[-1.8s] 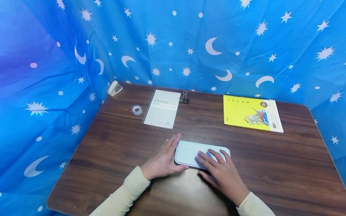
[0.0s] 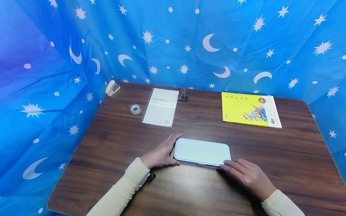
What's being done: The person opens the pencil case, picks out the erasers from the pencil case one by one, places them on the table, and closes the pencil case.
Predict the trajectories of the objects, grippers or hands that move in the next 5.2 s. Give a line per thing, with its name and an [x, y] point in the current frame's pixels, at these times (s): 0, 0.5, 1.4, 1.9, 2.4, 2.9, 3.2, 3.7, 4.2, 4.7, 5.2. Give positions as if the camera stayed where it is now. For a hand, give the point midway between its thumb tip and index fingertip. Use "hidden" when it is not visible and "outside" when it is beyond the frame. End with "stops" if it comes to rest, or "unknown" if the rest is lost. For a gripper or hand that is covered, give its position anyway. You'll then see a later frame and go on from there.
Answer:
pale blue pencil case: [202, 153] [202, 152] [202, 146] stops
gray eraser: hidden hidden [208, 151] [208, 151] [208, 151] [208, 151] [208, 151] [208, 151] [209, 151] [232, 142] [250, 138]
right hand: [228, 167] [235, 158] [229, 123] [228, 125] [224, 140] [218, 151] [216, 151] [215, 150] [216, 150] [241, 144] [256, 140]

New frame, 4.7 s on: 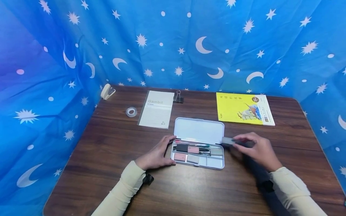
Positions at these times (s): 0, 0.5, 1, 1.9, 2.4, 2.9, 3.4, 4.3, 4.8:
gray eraser: [228, 141] [245, 137] stops
pink eraser: [193, 149] [193, 149] [193, 149] [193, 149] [224, 142] [244, 144] stops
right hand: [236, 142] [251, 138] [230, 142] [198, 149] [232, 144] [251, 147] [232, 144] [187, 149] [188, 150]

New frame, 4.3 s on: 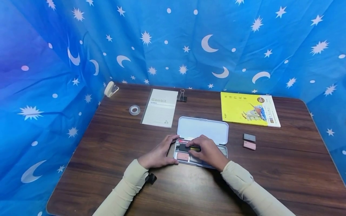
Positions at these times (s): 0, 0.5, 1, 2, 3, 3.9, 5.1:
black eraser: [184, 148] [184, 147] [222, 148] [248, 154] hidden [248, 153] [248, 153]
gray-green eraser: [220, 152] [220, 152] [220, 152] [220, 152] [220, 151] [266, 142] [266, 141]
right hand: [190, 149] [191, 150] [231, 152] [254, 154] [224, 152] [272, 144] [191, 157]

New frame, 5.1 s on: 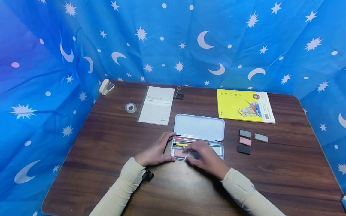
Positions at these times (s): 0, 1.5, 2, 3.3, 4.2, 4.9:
pink eraser: [180, 154] [259, 145] [264, 147] stops
light gray eraser: [193, 156] [193, 156] [193, 156] [193, 155] [198, 152] [262, 156]
right hand: [188, 154] [265, 147] [269, 149] [199, 156] [205, 154] [272, 159]

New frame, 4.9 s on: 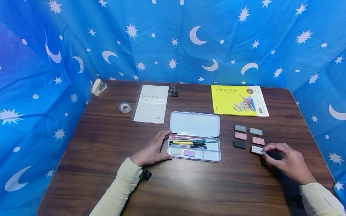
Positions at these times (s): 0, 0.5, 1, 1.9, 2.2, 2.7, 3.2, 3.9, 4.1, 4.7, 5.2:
white eraser: [177, 151] [177, 151] [177, 151] [176, 150] [176, 150] [181, 149] [240, 148] [260, 157] stops
right hand: [267, 153] [265, 151] [203, 150] [182, 152] [181, 151] [186, 148] [246, 150] [269, 157] [269, 157] [201, 153] [195, 152]

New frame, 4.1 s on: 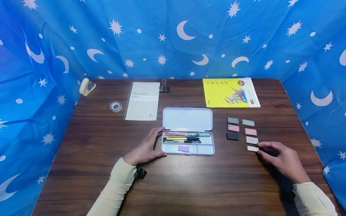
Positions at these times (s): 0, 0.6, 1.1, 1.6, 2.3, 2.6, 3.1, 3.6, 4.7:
purple eraser: [184, 148] [184, 148] [183, 148] [182, 148] [225, 143] [252, 150] [238, 147] [235, 146] hidden
right hand: [261, 148] [194, 149] [189, 148] [187, 149] [231, 145] [258, 154] [245, 152] [241, 149] [216, 111]

